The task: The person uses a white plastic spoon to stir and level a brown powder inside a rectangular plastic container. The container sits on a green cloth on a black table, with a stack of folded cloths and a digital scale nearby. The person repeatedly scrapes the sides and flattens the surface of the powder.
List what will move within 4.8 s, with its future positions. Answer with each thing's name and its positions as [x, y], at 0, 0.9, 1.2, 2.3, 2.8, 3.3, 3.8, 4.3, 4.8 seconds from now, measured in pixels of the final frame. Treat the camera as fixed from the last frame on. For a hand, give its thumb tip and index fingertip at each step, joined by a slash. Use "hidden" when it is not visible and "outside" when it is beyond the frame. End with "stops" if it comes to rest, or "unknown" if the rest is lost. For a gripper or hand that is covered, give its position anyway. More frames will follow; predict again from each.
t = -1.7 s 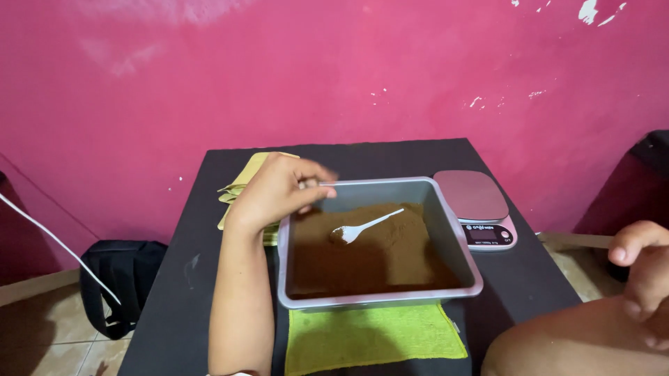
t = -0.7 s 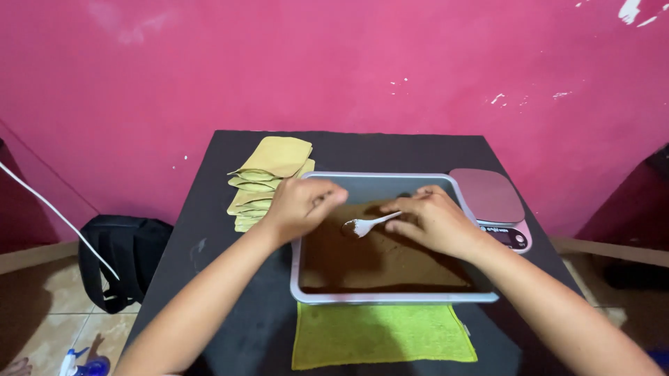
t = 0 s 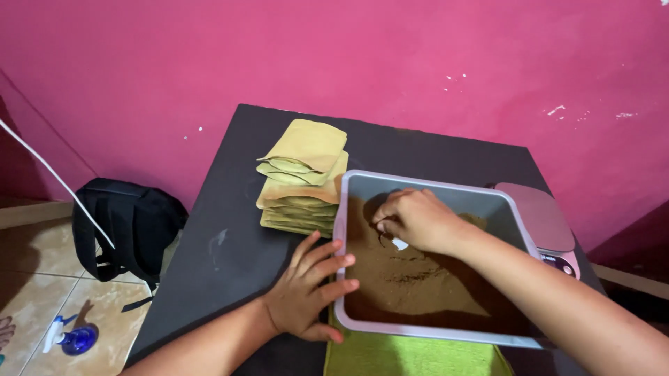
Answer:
white plastic spoon: [401, 244] [401, 244] [401, 244] [401, 244] [401, 244] [401, 244] [410, 237] [416, 235] [414, 227]
left hand: [338, 342]/[357, 282] [335, 349]/[358, 287] [333, 349]/[357, 287] [332, 348]/[353, 285] [331, 355]/[354, 290] [329, 354]/[352, 291] [326, 348]/[345, 287] [325, 347]/[346, 291] [329, 352]/[350, 289]
right hand: [383, 224]/[376, 224] [384, 201]/[387, 207] [406, 206]/[414, 209] [365, 279]/[364, 270] [358, 266]/[364, 268] [410, 243]/[424, 244] [429, 231]/[428, 231] [436, 236]/[440, 234] [435, 228]/[429, 228]

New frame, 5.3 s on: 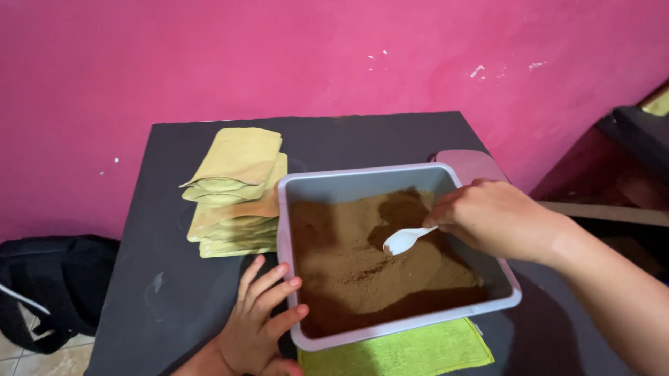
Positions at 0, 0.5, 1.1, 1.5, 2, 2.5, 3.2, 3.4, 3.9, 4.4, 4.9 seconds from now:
white plastic spoon: [411, 236] [462, 240] [417, 247] [409, 218] [414, 245] [354, 275] [376, 256] [347, 246] [321, 230] [349, 219] [429, 204]
left hand: [295, 375]/[306, 310] [307, 348]/[308, 301] [308, 354]/[313, 300] [308, 352]/[312, 304] [310, 345]/[312, 304] [311, 349]/[314, 301] [318, 358]/[317, 319] [317, 355]/[316, 316] [310, 361]/[313, 308] [309, 366]/[313, 312] [311, 359]/[311, 309]
right hand: [443, 223]/[431, 233] [464, 234]/[451, 232] [414, 241]/[420, 251] [427, 216]/[443, 224] [434, 244]/[445, 242] [381, 275]/[386, 278] [411, 228]/[411, 236] [370, 217]/[374, 222] [342, 201]/[345, 214] [372, 191]/[380, 201] [442, 183]/[452, 195]

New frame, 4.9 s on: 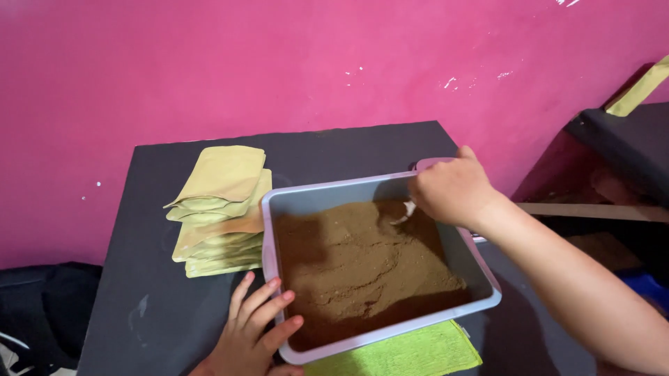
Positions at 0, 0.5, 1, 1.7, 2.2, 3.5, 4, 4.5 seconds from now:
white plastic spoon: [409, 209] [415, 192] [426, 178] [414, 198] [439, 246] [322, 250] [294, 262] [311, 279]
left hand: [304, 371]/[301, 320] [299, 373]/[300, 319] [286, 331]/[301, 321] [299, 359]/[303, 318] [301, 354]/[304, 316] [303, 359]/[304, 318] [300, 363]/[303, 317] [304, 359]/[304, 317]
right hand: [423, 188]/[433, 199] [439, 180]/[434, 179] [469, 168]/[455, 173] [438, 196]/[437, 200] [446, 235]/[457, 243] [331, 246]/[341, 247] [319, 260]/[317, 255] [318, 259]/[318, 264]

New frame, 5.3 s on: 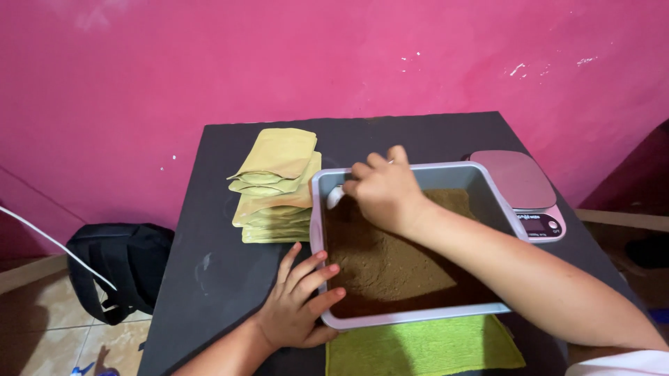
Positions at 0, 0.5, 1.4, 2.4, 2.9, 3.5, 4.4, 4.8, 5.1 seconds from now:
white plastic spoon: [338, 195] [430, 210] [452, 204] [447, 246] [413, 218] [441, 236] [409, 212] [387, 236] [380, 236]
left hand: [340, 329]/[344, 289] [341, 332]/[345, 292] [341, 331]/[345, 293] [341, 325]/[346, 290] [340, 326]/[347, 291] [342, 327]/[346, 290] [328, 287]/[341, 286] [353, 328]/[347, 286] [347, 315]/[350, 296]
right hand: [362, 192]/[355, 197] [433, 205]/[445, 199] [468, 196]/[465, 203] [455, 253]/[458, 259] [431, 218]/[441, 221] [475, 217]/[474, 227] [425, 199]/[425, 202] [404, 216]/[404, 218] [390, 222]/[401, 226]

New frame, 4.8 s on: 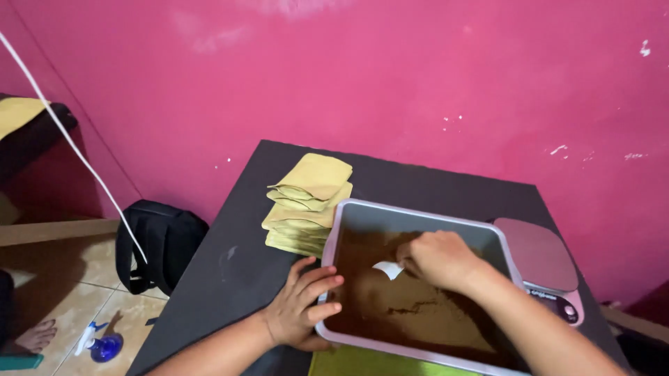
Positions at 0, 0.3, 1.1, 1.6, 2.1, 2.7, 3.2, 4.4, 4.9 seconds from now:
white plastic spoon: [392, 269] [385, 267] [435, 256] [464, 282] [445, 265] [410, 265] [414, 252] [438, 241] [439, 244]
left hand: [337, 342]/[341, 299] [335, 330]/[342, 311] [325, 336]/[336, 302] [325, 336]/[337, 304] [322, 336]/[339, 303] [319, 343]/[331, 302] [317, 360]/[332, 311] [417, 285]/[420, 281] [411, 287]/[410, 285]
right hand: [412, 254]/[412, 257] [397, 256]/[406, 263] [459, 248]/[451, 254] [498, 297]/[465, 292] [464, 259]/[452, 263] [422, 263]/[406, 259] [427, 253]/[425, 247] [458, 244]/[439, 231] [463, 247]/[441, 222]

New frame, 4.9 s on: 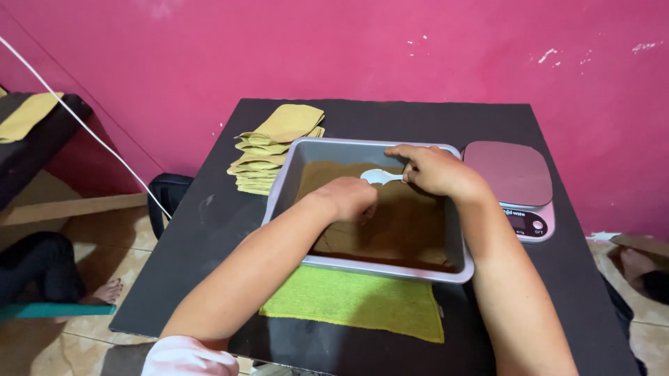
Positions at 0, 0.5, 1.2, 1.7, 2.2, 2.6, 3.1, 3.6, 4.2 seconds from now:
white plastic spoon: [387, 176] [385, 178] [384, 178] [385, 178] [385, 178] [385, 178] [384, 178] [383, 177] [407, 165]
left hand: [364, 221]/[364, 219] [355, 174]/[351, 178] [349, 179]/[344, 180] [344, 189]/[337, 186] [329, 195]/[336, 188] [332, 196]/[334, 195] [348, 180]/[342, 180] [349, 173]/[344, 174] [344, 189]/[341, 181]
right hand: [409, 176]/[390, 155] [406, 178]/[389, 157] [406, 178]/[390, 158] [406, 179]/[391, 159] [406, 179]/[390, 160] [405, 180]/[390, 160] [404, 180]/[389, 160] [405, 179]/[389, 159] [429, 167]/[436, 176]

